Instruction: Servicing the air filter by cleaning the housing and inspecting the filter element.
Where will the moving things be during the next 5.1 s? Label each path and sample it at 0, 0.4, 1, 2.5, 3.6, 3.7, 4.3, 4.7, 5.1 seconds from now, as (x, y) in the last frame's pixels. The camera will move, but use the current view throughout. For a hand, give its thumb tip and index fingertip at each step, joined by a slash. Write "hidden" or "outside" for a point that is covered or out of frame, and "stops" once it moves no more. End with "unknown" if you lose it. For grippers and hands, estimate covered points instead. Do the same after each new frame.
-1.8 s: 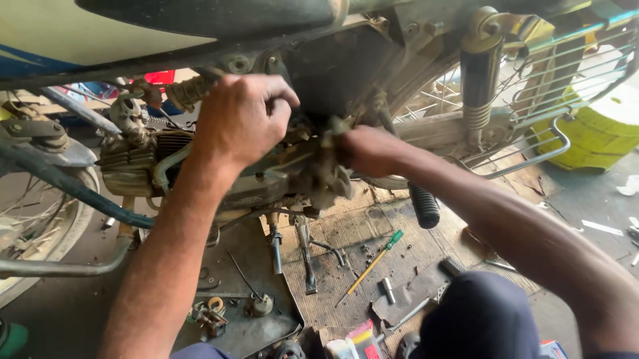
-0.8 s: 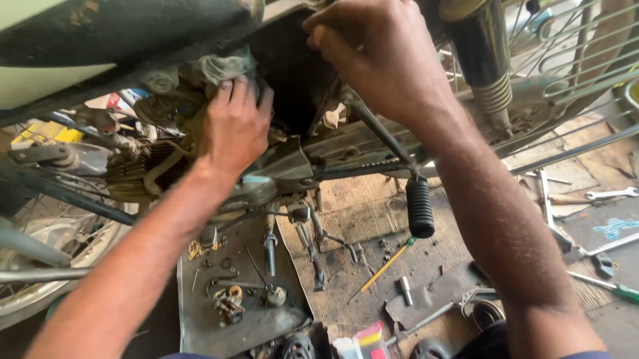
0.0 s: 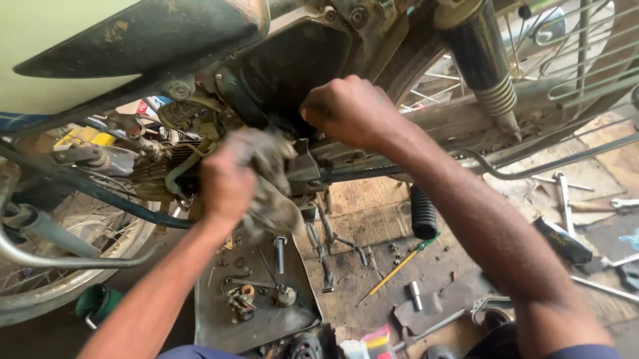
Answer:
dirty grey-green rag: (265, 179) (257, 72) (284, 67) (340, 85) (292, 103) (296, 108) (319, 84) (346, 54) (336, 40)
left hand: (239, 158)/(265, 140) (277, 109)/(272, 93) (304, 107)/(304, 110) (338, 55)/(332, 47) (240, 64)/(238, 61) (234, 69)/(234, 60) (321, 84)/(303, 28) (365, 64)/(352, 30) (348, 77)/(347, 48)
right hand: (310, 113)/(307, 110) (306, 61)/(304, 41) (322, 47)/(310, 33) (337, 65)/(334, 59) (347, 57)/(352, 51) (351, 46)/(357, 40) (326, 94)/(320, 66) (330, 96)/(335, 52) (297, 87)/(326, 27)

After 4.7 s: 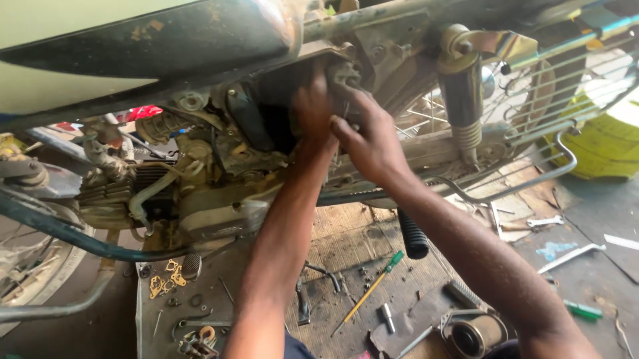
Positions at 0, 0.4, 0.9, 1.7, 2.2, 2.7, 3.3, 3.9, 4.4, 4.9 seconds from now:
dirty grey-green rag: (341, 85) (334, 72) (343, 89) (352, 79) (350, 85) (356, 88) (349, 104) (325, 99) (331, 100) (334, 94)
left hand: (351, 94)/(342, 64) (338, 105)/(338, 80) (346, 111)/(350, 80) (357, 103)/(352, 78) (342, 103)/(330, 74) (344, 100)/(339, 77) (337, 113)/(336, 108) (321, 115)/(313, 78) (387, 110)/(371, 95) (383, 104)/(353, 93)
right hand: (335, 121)/(340, 82) (304, 111)/(329, 60) (298, 141)/(347, 88) (313, 141)/(328, 75) (315, 135)/(332, 83) (327, 114)/(343, 76) (346, 129)/(349, 109) (329, 153)/(324, 130) (397, 124)/(365, 126) (386, 131)/(359, 135)

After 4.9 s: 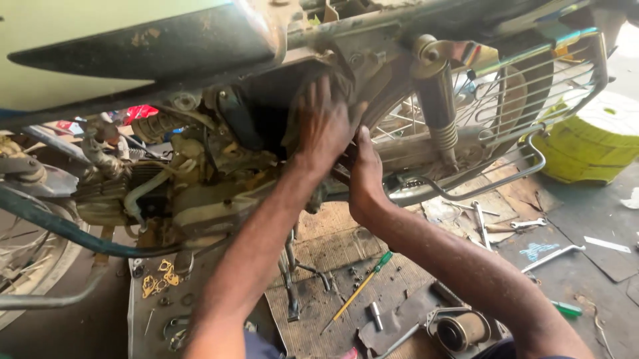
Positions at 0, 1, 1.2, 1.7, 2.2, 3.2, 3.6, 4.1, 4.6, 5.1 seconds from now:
dirty grey-green rag: (319, 95) (328, 92) (320, 95) (301, 181) (244, 113) (300, 208) (270, 112) (283, 201) (281, 209) (286, 200)
left hand: (366, 105)/(338, 94) (360, 105)/(345, 80) (359, 104)/(342, 72) (299, 153)/(299, 149) (236, 84)/(240, 69) (285, 192)/(293, 182) (275, 122)/(276, 107) (302, 126)/(305, 121) (308, 145)/(308, 145) (304, 155)/(302, 159)
right hand: (367, 131)/(343, 134) (362, 126)/(344, 131) (363, 125)/(338, 131) (328, 148)/(297, 175) (246, 251)/(247, 243) (358, 149)/(340, 129) (359, 139)/(347, 119) (332, 155)/(316, 132) (329, 159)/(319, 138) (312, 162)/(309, 154)

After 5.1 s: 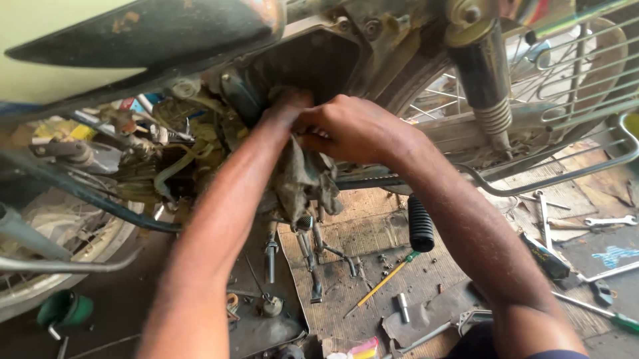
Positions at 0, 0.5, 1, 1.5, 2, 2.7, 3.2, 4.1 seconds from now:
dirty grey-green rag: (302, 179) (273, 327) (340, 316) (333, 120) outside (339, 335) outside (378, 270)
cylindrical air filter element: (475, 335) (475, 335) (475, 335) (475, 335) (475, 335) (503, 336) (505, 327) (399, 308)
left hand: (321, 134)/(319, 138) (274, 293)/(298, 284) (317, 309)/(355, 286) (320, 145)/(317, 139) (350, 312)/(357, 292) (322, 326)/(344, 305) outside (366, 278)/(369, 261)
right hand: (305, 143)/(305, 135) (356, 249)/(345, 240) (359, 300)/(342, 295) (375, 265)/(365, 255) (383, 330)/(371, 293) (533, 346)/(511, 312) (511, 342)/(511, 306) (389, 344)/(381, 283)

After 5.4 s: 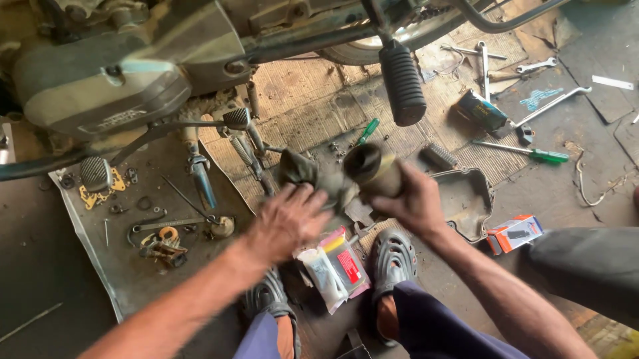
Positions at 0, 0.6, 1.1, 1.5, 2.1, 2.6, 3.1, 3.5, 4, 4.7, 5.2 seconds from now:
dirty grey-green rag: (315, 182) (363, 199) (300, 196) (322, 176) (360, 220) (379, 193) (371, 192) (369, 194) (370, 190) (370, 183) (360, 181)
cylindrical air filter element: (374, 172) (375, 212) (335, 234) (354, 192) (344, 198) (319, 224) (261, 197) (281, 204) (296, 161) (288, 160) (292, 163)
left hand: (310, 213)/(318, 199) (358, 231)/(371, 203) (294, 158)/(290, 178) (329, 204)/(328, 181) (345, 238)/(308, 195) (290, 230)/(287, 228) (267, 223)/(257, 203) (279, 225)/(259, 197) (314, 180)/(279, 170) (308, 186)/(272, 170) (309, 190)/(274, 169)
right hand: (368, 200)/(383, 158) (364, 242)/(355, 206) (331, 245)/(335, 201) (376, 186)/(342, 186) (370, 200)/(356, 208) (388, 186)/(392, 167) (390, 181)/(390, 164) (388, 182)/(386, 167) (387, 183)/(387, 164) (389, 183)/(388, 164) (377, 193)/(379, 157)

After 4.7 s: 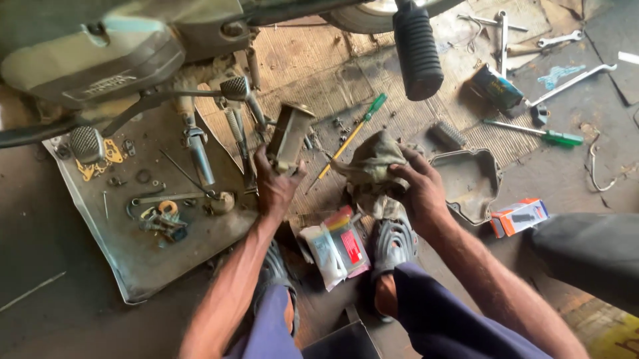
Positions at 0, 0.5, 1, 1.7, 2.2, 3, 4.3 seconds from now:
dirty grey-green rag: (375, 170) (365, 166) (387, 160) (392, 156) (403, 158) (407, 165) (404, 175)
cylindrical air filter element: (289, 139) (293, 143) (349, 170) (300, 133) (293, 146) (293, 128) (305, 146)
left hand: (308, 167)/(270, 148) (309, 172)/(272, 148) (323, 180)/(323, 175) (318, 162)/(279, 141) (304, 167)/(272, 145) (311, 154)/(271, 138) (273, 150)/(308, 158)
right hand: (396, 170)/(396, 149) (382, 180)/(387, 142) (378, 161)/(378, 150) (428, 135)/(423, 117) (433, 154)/(436, 121) (432, 162)/(431, 128) (426, 169)/(428, 133)

